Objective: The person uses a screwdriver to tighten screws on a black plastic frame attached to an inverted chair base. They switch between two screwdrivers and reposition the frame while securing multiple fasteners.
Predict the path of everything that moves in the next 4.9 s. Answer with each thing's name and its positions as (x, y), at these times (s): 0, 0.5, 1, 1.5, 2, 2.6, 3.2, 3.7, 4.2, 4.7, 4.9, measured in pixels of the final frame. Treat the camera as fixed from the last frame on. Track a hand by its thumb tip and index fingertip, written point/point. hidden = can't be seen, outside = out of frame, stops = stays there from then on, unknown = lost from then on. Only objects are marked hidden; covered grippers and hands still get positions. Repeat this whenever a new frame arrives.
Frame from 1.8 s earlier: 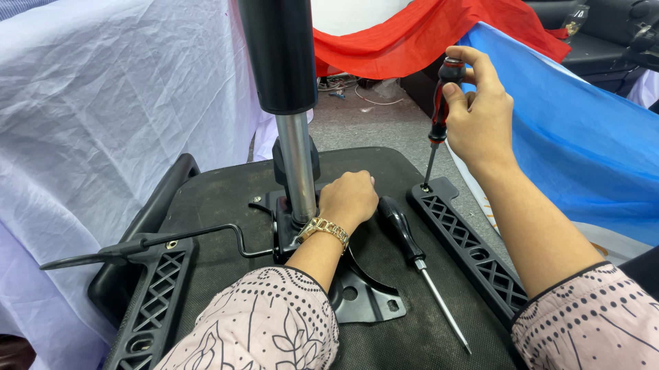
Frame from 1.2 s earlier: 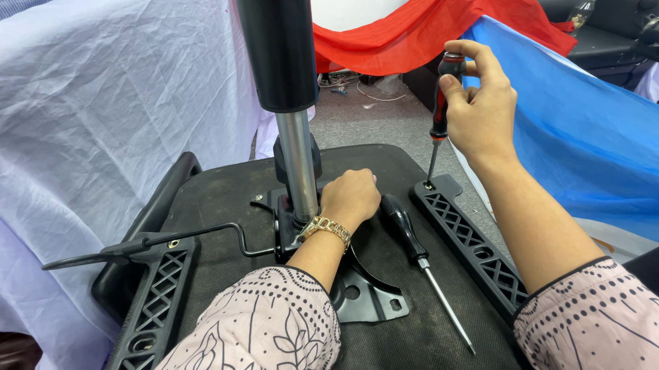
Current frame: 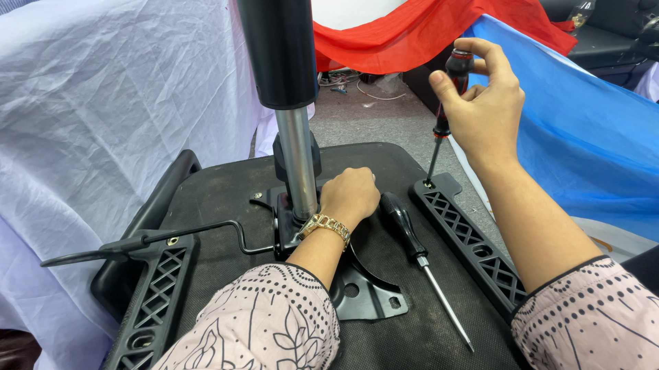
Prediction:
right hand: (439, 78)/(461, 49) (443, 74)/(461, 50) (439, 72)/(455, 50) (443, 72)/(462, 48) (450, 70)/(457, 45) (454, 64)/(467, 47) (451, 66)/(471, 46) (440, 72)/(458, 47) (439, 71)/(461, 52) (444, 72)/(462, 50) (454, 71)/(461, 50)

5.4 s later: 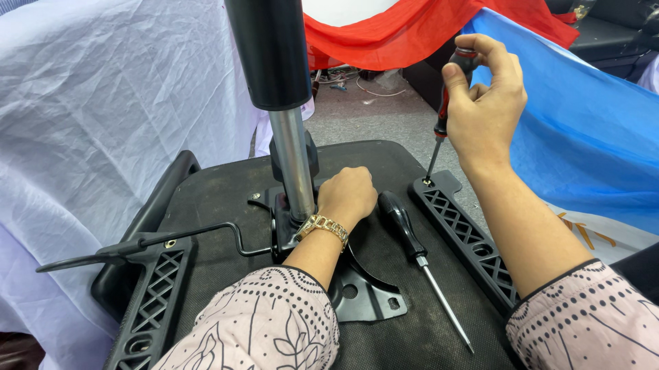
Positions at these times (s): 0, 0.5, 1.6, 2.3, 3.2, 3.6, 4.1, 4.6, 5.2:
right hand: (448, 63)/(460, 37) (437, 64)/(455, 36) (448, 73)/(456, 42) (443, 77)/(472, 42) (452, 69)/(469, 31) (451, 80)/(467, 45) (455, 74)/(470, 39) (457, 74)/(466, 36) (445, 71)/(471, 37)

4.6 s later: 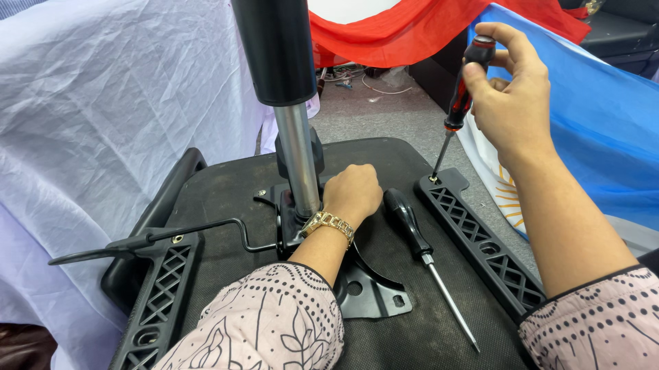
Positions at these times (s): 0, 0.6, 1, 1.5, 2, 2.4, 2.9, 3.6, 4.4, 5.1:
red and black screwdriver: (459, 108) (459, 109) (455, 119) (444, 121) (451, 116) (460, 112) (459, 114) (453, 117) (467, 115) (469, 108)
left hand: (373, 189)/(368, 194) (372, 189)/(369, 190) (369, 171)/(364, 180) (365, 183)/(364, 184) (365, 185)/(365, 187) (364, 182)/(365, 181) (373, 174)/(366, 187) (385, 167)/(367, 186) (378, 185)/(367, 187) (423, 182)/(430, 169)
right hand: (467, 71)/(478, 32) (455, 68)/(484, 33) (447, 95)/(475, 55) (442, 92)/(455, 52) (445, 77)/(464, 42) (466, 78)/(479, 41) (462, 76)/(479, 38) (451, 88)/(465, 48) (470, 86)/(493, 46) (482, 83)/(506, 33)

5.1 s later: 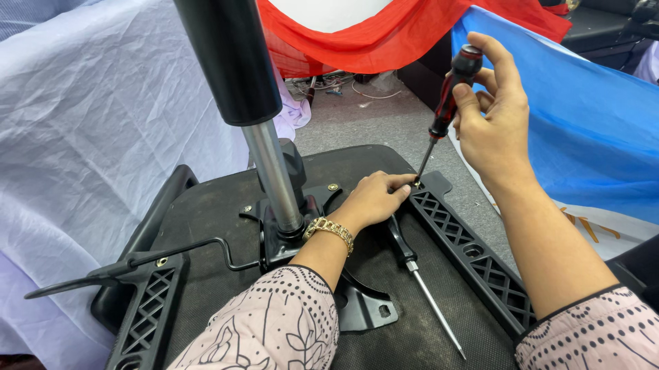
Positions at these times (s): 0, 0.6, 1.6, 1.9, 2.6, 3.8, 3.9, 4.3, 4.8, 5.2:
red and black screwdriver: (444, 115) (427, 116) (429, 115) (431, 112) (431, 111) (430, 112) (428, 111) (434, 115) stops
left hand: (409, 188)/(416, 175) (400, 191)/(417, 174) (399, 197)/(419, 178) (398, 198)/(419, 176) (398, 199)/(420, 173) (403, 189)/(419, 175) stops
right hand: (454, 89)/(472, 40) (412, 98)/(439, 44) (407, 115)/(446, 54) (416, 110)/(450, 50) (415, 107)/(447, 52) (409, 106)/(446, 54) (404, 102)/(442, 51) (432, 96)/(457, 41) (438, 96)/(465, 44) (425, 100)/(462, 53)

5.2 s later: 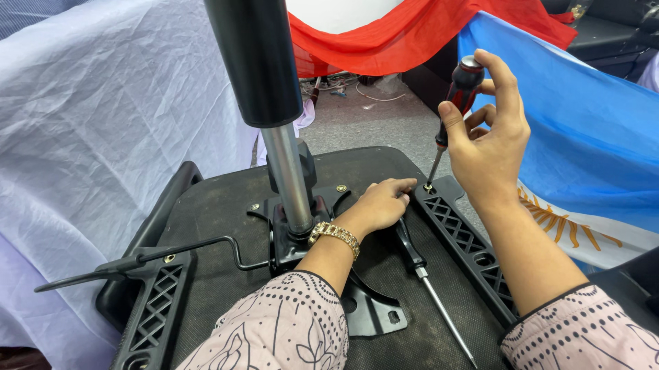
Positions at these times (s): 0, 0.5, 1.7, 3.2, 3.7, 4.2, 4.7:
red and black screwdriver: (448, 122) (455, 121) (451, 122) (451, 115) (444, 120) (462, 120) (456, 120)
left hand: (408, 194)/(415, 179) (423, 203)/(416, 176) (422, 214)/(433, 176) (423, 212)/(430, 170) (422, 211)/(429, 170) (422, 214)/(423, 177) (423, 213)/(418, 182)
right hand: (440, 105)/(481, 59) (459, 104)/(499, 57) (464, 91)/(484, 55) (439, 106)/(481, 52) (445, 111)/(475, 54) (469, 102)/(514, 56) (450, 109)/(503, 58)

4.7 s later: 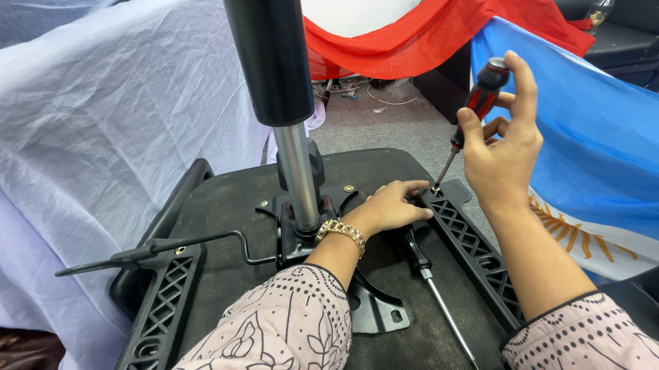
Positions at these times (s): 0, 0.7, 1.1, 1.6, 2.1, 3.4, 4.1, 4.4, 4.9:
red and black screwdriver: (465, 123) (461, 115) (466, 110) (448, 123) (465, 117) (475, 116) stops
left hand: (431, 215)/(427, 184) (422, 211)/(417, 187) (428, 211)/(421, 188) (418, 197)/(423, 185) (414, 203)/(433, 189) (439, 192)/(430, 185) (408, 187)/(445, 175) (411, 185)/(446, 171) (409, 190)/(443, 175)
right hand: (459, 112)/(513, 62) (443, 119)/(484, 52) (456, 114)/(502, 41) (437, 124)/(476, 73) (447, 115)/(488, 83) (475, 110)/(515, 77) (478, 107)/(516, 73) (481, 105)/(519, 73) (476, 106)/(512, 72)

